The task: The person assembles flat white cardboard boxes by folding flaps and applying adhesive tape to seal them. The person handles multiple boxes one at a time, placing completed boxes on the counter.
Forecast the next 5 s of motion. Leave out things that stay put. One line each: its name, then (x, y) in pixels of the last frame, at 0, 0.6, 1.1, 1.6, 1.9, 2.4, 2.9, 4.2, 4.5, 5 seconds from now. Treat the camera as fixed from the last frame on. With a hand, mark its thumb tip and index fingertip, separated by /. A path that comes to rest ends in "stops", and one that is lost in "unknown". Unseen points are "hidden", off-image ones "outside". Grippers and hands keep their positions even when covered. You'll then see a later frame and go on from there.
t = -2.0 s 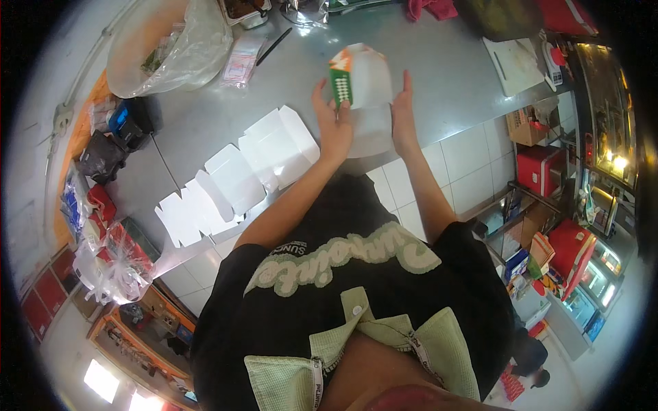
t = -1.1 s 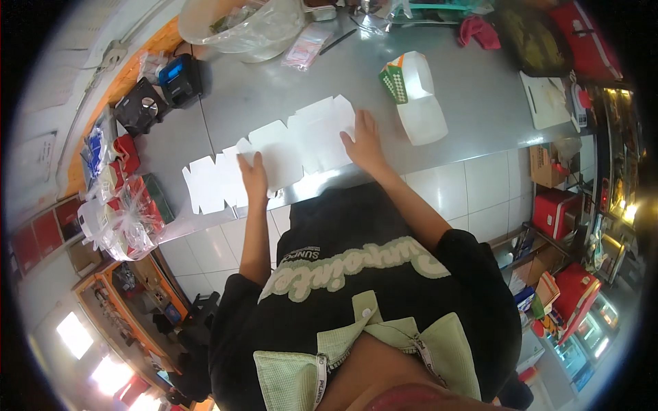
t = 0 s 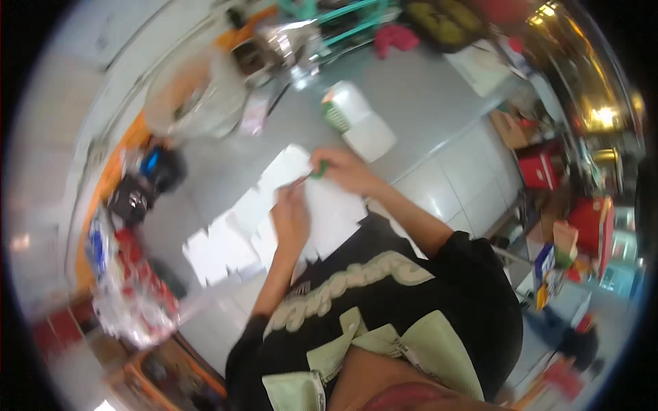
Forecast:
white takeaway box with green and orange sides: (324, 216) (315, 212) (328, 160) (331, 191) (291, 187) (292, 190) (281, 193) (337, 153) (334, 198) (319, 198)
left hand: (301, 188)/(299, 185) (277, 175)/(276, 180) (262, 171)/(250, 151) (256, 175)/(247, 175) (249, 163)/(250, 157) (261, 168)/(256, 163) (250, 154)/(241, 146) (294, 186)/(294, 171) (299, 194)/(302, 193) (300, 179)/(300, 179)
right hand: (321, 171)/(318, 170) (291, 169)/(294, 162) (273, 161)/(277, 118) (279, 148)/(285, 143) (273, 159)/(279, 155) (270, 160)/(272, 159) (259, 149)/(258, 149) (301, 217)/(288, 211) (332, 183)/(321, 170) (308, 181)/(308, 170)

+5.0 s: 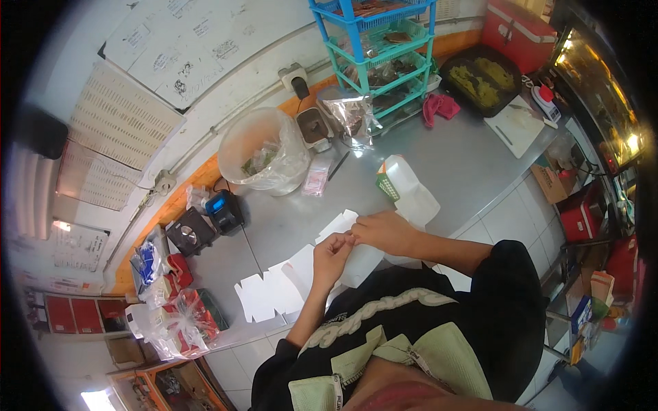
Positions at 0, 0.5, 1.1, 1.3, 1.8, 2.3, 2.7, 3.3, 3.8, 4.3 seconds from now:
white takeaway box with green and orange sides: (368, 259) (352, 248) (352, 265) (339, 256) (342, 264) (330, 255) (348, 252) (348, 256) (329, 255) (309, 250)
left hand: (353, 241)/(353, 241) (335, 231)/(324, 221) (339, 234)/(339, 231) (325, 222)/(329, 221) (312, 232)/(310, 228) (288, 245)/(278, 237) (322, 248)/(315, 238) (315, 228)/(307, 225) (305, 232)/(300, 229) (304, 232)/(304, 226)
right hand: (360, 244)/(360, 234) (364, 218)/(354, 206) (366, 218)/(356, 222) (349, 208)/(342, 212) (318, 222)/(318, 217) (319, 216)/(318, 211) (327, 227)/(324, 223) (317, 212)/(315, 207) (327, 201)/(330, 206) (312, 219)/(312, 218)

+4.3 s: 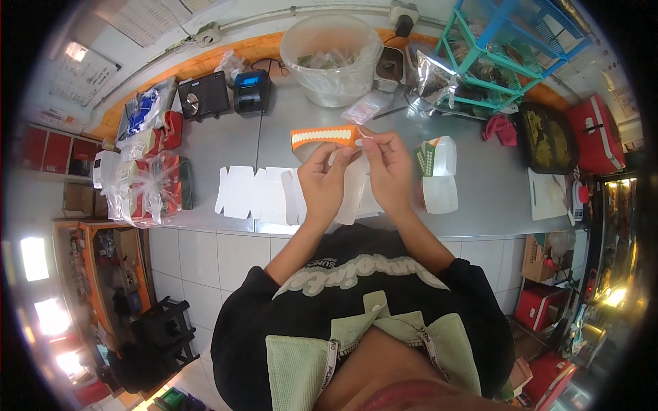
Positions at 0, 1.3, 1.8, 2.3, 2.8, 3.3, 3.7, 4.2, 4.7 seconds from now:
white takeaway box with green and orange sides: (341, 170) (376, 218) (386, 199) (291, 189) (248, 190) (243, 144) (239, 149) (264, 159) (444, 166)
left hand: (349, 149)/(350, 144) (364, 186)/(371, 182) (350, 194)/(354, 189) (321, 178)/(318, 173) (264, 185)/(265, 174) (211, 146)/(212, 140) (227, 156)/(243, 158) (255, 167)/(268, 164) (431, 164)/(425, 164)
right hand: (365, 143)/(365, 141) (380, 202)/(376, 193) (399, 184)/(395, 168) (338, 171)/(337, 162) (252, 173)/(257, 167) (242, 142)/(246, 132) (250, 144)/(240, 138) (287, 150)/(288, 149) (458, 165)/(458, 167)

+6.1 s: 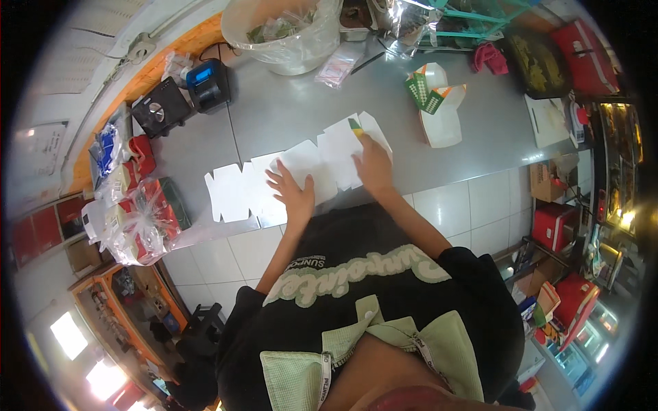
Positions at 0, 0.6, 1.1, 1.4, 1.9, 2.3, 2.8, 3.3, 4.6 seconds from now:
white takeaway box with green and orange sides: (329, 161) (364, 193) (391, 193) (376, 190) (374, 190) (343, 169) (356, 158) (223, 188) (206, 149)
left hand: (309, 177)/(278, 161) (360, 166)/(363, 152) (351, 140)/(346, 147) (345, 126)/(346, 134) (340, 131)/(336, 138) (285, 108)/(271, 94) (289, 131)/(285, 125) (232, 155)/(230, 148) (252, 159)/(268, 159)
right hand: (360, 152)/(369, 130) (378, 165)/(367, 154) (386, 151)/(378, 137) (362, 140)/(361, 134) (358, 139)/(364, 140) (348, 133)/(342, 126) (305, 139)/(296, 108) (254, 133)/(255, 125) (269, 150)/(269, 161)

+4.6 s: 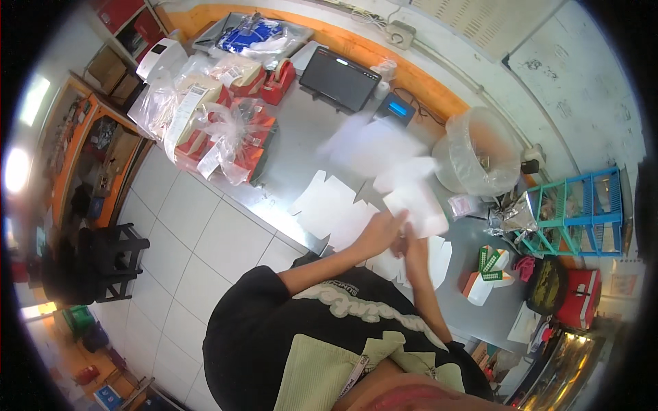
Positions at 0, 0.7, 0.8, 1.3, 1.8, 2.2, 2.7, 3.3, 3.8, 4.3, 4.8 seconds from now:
white takeaway box with green and orange sides: (396, 177) (396, 274) (397, 273) (396, 266) (394, 242) (401, 267) (426, 295) (468, 297) (478, 307) (490, 292) (495, 308)
left hand: (402, 217)/(402, 225) (393, 243)/(390, 244) (394, 241)/(392, 242) (400, 233)/(400, 224) (370, 212)/(365, 204) (396, 244)/(395, 237) (453, 272)/(451, 271) (483, 272)/(491, 263) (481, 284)/(487, 275) (500, 278)/(499, 273) (499, 296)/(500, 291)
right hand: (413, 222)/(398, 226) (414, 260)/(413, 254) (414, 258)/(412, 252) (407, 237)/(415, 233) (422, 229)/(425, 208) (417, 242)/(412, 241) (455, 277)/(459, 271) (478, 290)/(482, 276) (492, 288)/(491, 284) (505, 284)/(506, 283) (513, 303)/(513, 302)

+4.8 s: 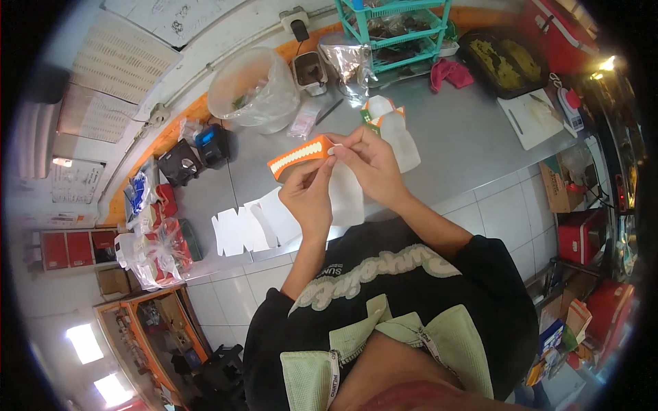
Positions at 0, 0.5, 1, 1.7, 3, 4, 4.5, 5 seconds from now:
white takeaway box with green and orange sides: (331, 180) (337, 163) (344, 175) (367, 189) (345, 181) (334, 180) (398, 164) (384, 169)
left hand: (329, 164)/(324, 159) (345, 192)/(335, 166) (364, 184)/(362, 160) (336, 161)/(335, 175) (378, 177)/(377, 165) (378, 171)/(371, 153) (395, 181)/(396, 158) (368, 159)/(379, 166)
right hand: (338, 152)/(342, 151) (343, 171)/(344, 163) (364, 160)/(365, 155) (376, 167)/(375, 163) (398, 173)/(389, 152) (392, 158)/(392, 155) (387, 150)/(387, 133) (412, 172)/(397, 153)

